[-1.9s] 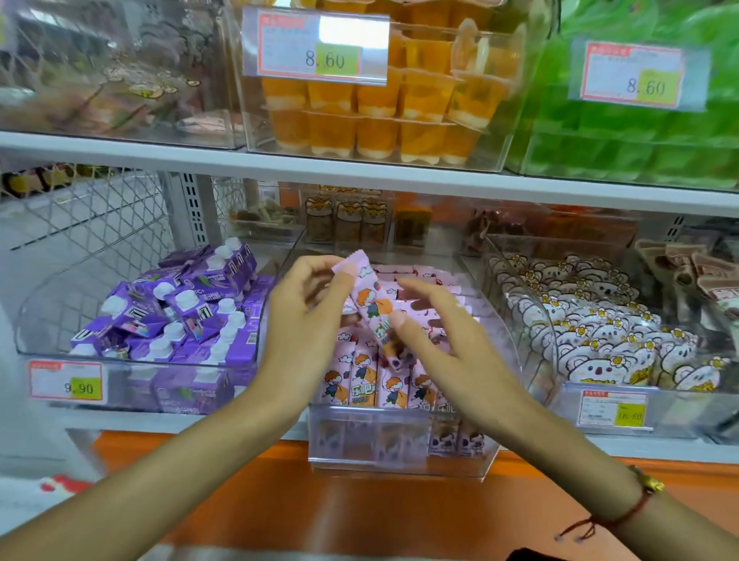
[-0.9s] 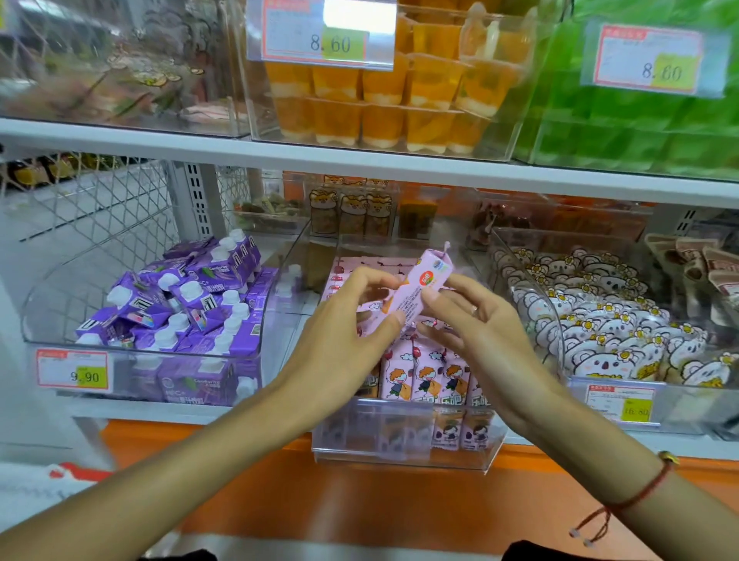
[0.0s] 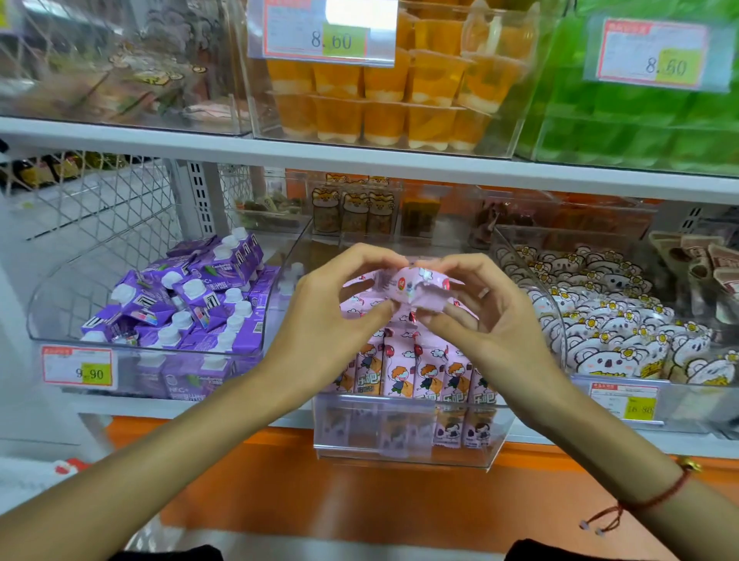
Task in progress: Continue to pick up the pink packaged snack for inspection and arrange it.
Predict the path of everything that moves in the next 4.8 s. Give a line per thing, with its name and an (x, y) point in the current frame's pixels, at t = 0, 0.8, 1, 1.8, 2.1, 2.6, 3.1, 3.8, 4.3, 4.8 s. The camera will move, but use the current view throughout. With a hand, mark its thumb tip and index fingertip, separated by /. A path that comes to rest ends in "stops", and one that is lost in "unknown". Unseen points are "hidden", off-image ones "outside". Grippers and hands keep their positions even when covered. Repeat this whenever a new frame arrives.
pink cartoon snack packet: (415, 288) (391, 270) (392, 264) (371, 244) (375, 261) (392, 289) (398, 298) (394, 295) hidden hidden
pink cartoon snack packet: hidden hidden hidden hidden hidden hidden hidden hidden (395, 289) (415, 257)
left hand: (400, 306)/(411, 265) (390, 266)/(374, 249) (384, 259)/(352, 226) (362, 259)/(356, 222) (383, 260)/(371, 217) (396, 291)/(393, 290) (399, 297)/(399, 286) (393, 284)/(391, 286) (379, 297)/(382, 288) (378, 252)/(386, 241)
right hand: (419, 319)/(427, 275) (417, 297)/(416, 260) (423, 292)/(430, 264) (393, 297)/(399, 271) (386, 310)/(390, 287) (391, 311)/(389, 287) (399, 325)/(398, 295) (397, 322)/(396, 300) (393, 298)/(397, 301) (430, 219)/(430, 224)

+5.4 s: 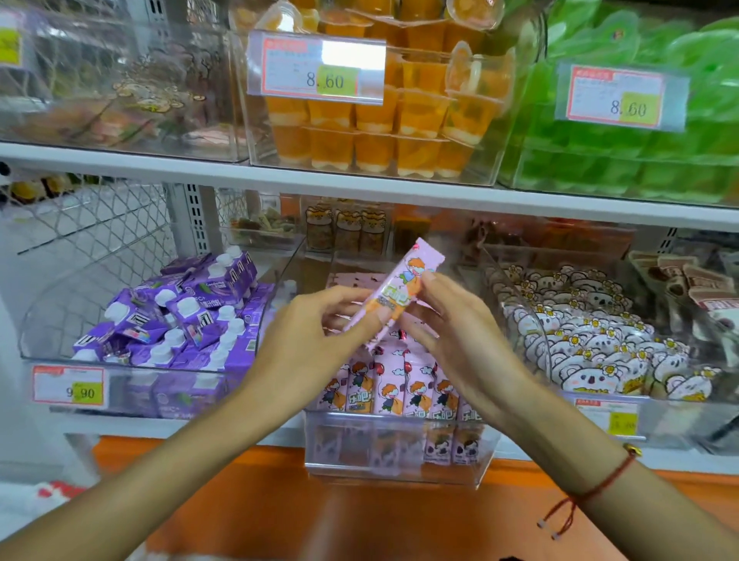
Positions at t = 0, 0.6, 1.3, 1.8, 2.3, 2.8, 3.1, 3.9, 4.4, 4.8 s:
pink cartoon snack packet: (396, 293) (397, 301) (378, 290) (360, 278) (389, 290) (374, 275) (359, 273) (387, 293) (389, 320) (389, 324)
left hand: (387, 313)/(384, 294) (388, 322)/(388, 289) (368, 289)/(369, 266) (352, 279)/(344, 268) (353, 281)/(344, 252) (356, 276)/(345, 258) (358, 270)/(348, 242) (396, 302)/(397, 271) (393, 309)/(393, 309) (390, 321)/(388, 317)
right hand: (419, 274)/(394, 274) (407, 289)/(395, 280) (398, 293)/(388, 275) (363, 333)/(375, 279) (424, 281)/(407, 290) (418, 279)/(406, 278) (387, 332)/(385, 310) (390, 345)/(383, 337) (391, 364)/(391, 324) (382, 362)/(381, 335)

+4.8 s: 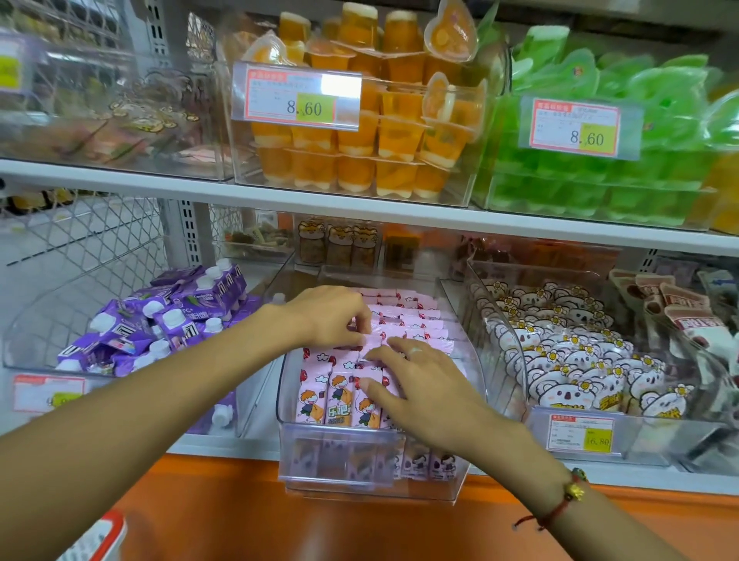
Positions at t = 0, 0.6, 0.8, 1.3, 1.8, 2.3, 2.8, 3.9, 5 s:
pink cartoon snack packet: hidden (326, 301) (326, 311) (376, 328) (382, 318) (364, 313) (370, 311) (361, 294) (372, 342)
left hand: (371, 335)/(370, 330) (299, 255)/(302, 253) (298, 263)/(302, 261) (343, 325)/(349, 304) (365, 341)/(375, 309) (372, 328)/(367, 293) (362, 339)/(375, 293) (341, 304)/(340, 272) (378, 332)/(384, 331)
right hand: (360, 375)/(362, 349) (367, 368)/(368, 337) (379, 320)/(371, 310) (378, 314)/(358, 332) (391, 313)/(373, 299) (377, 316)/(378, 294) (371, 337)/(366, 290) (401, 309)/(399, 303) (379, 374)/(374, 336)

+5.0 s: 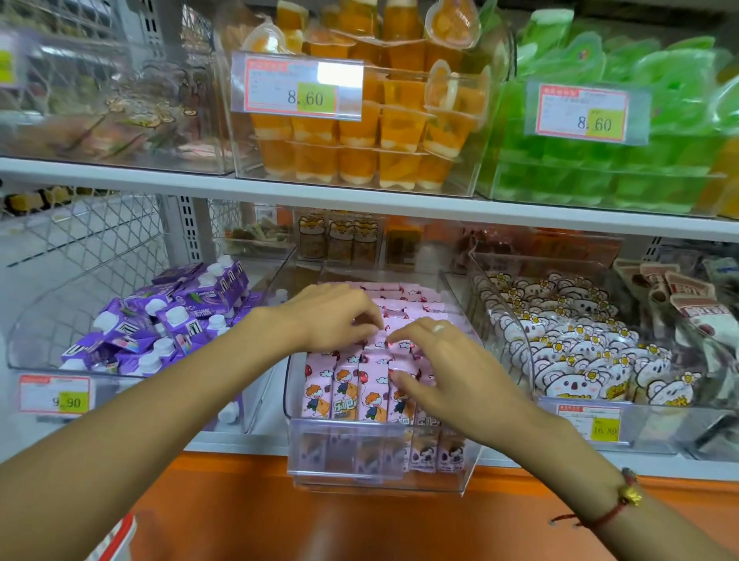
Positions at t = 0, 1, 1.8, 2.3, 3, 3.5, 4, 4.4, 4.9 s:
pink cartoon snack packet: hidden (382, 319) (391, 322) (393, 320) (365, 297) (367, 288) (375, 293) (328, 302) (365, 324)
left hand: (383, 325)/(388, 324) (373, 291)/(377, 268) (384, 343)/(388, 309) (385, 318)/(386, 305) (369, 328)/(375, 283) (346, 290)/(334, 234) (359, 302)/(340, 268) (317, 304)/(333, 264) (363, 311)/(373, 277)
right hand: (385, 368)/(378, 329) (372, 323)/(374, 301) (398, 311)/(395, 298) (397, 302)/(389, 295) (377, 331)/(383, 271) (404, 305)/(389, 292) (416, 295)/(396, 303) (366, 368)/(357, 355) (378, 390)/(368, 372)

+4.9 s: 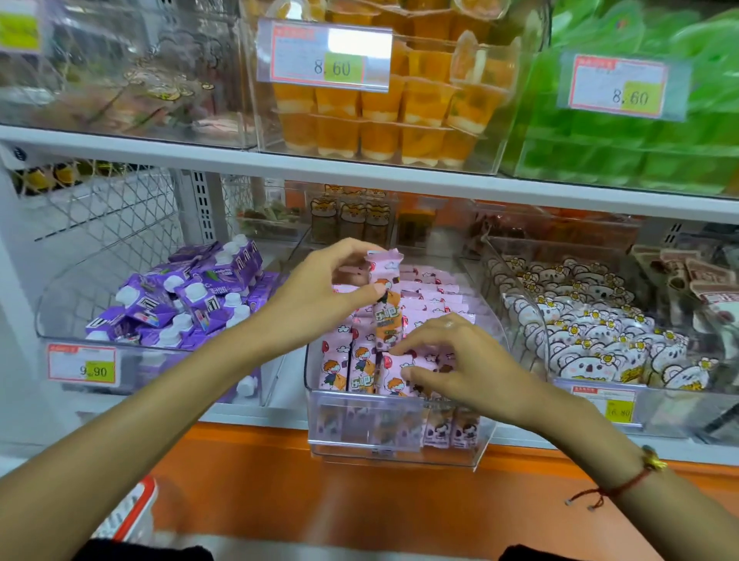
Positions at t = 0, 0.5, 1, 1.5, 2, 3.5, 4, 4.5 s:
pink cartoon snack packet: (386, 301) (389, 302) (380, 281) (401, 321) hidden hidden hidden hidden
pink cartoon snack packet: (394, 383) (397, 380) (401, 380) (400, 379) (399, 379) (393, 372) (394, 334) (420, 300)
left hand: (384, 288)/(394, 255) (388, 289)/(384, 269) (374, 277)/(370, 250) (401, 329)/(397, 303) (392, 333)/(351, 316) (402, 365)/(400, 335) (389, 304)/(381, 279) (425, 338)/(410, 292)
right hand: (396, 366)/(386, 349) (400, 369)/(389, 346) (402, 380)/(395, 363) (400, 374)/(393, 361) (383, 338)/(404, 360) (410, 353)/(404, 333) (422, 303)/(407, 296) (413, 296)/(404, 307)

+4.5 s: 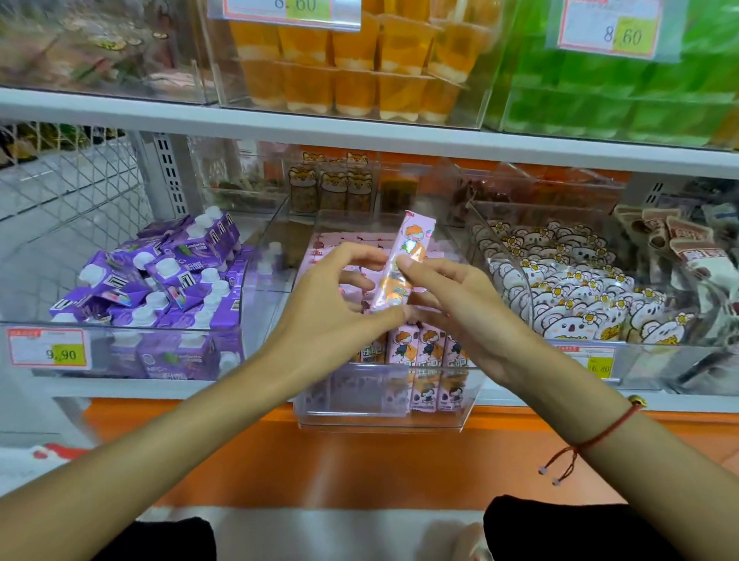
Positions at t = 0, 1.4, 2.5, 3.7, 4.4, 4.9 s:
pink cartoon snack packet: (402, 264) (390, 271) (370, 263) (377, 347) stops
pink cartoon snack packet: hidden hidden hidden hidden (386, 239) (384, 204)
left hand: (409, 304)/(393, 258) (384, 295)/(386, 254) (369, 255)/(358, 214) (409, 319)/(393, 297) (387, 235)/(386, 229) (372, 178)/(367, 182)
right hand: (396, 262)/(387, 274) (395, 273)/(392, 228) (395, 303)/(391, 270) (432, 303)/(421, 288) (467, 284)/(460, 264) (464, 265)/(467, 249)

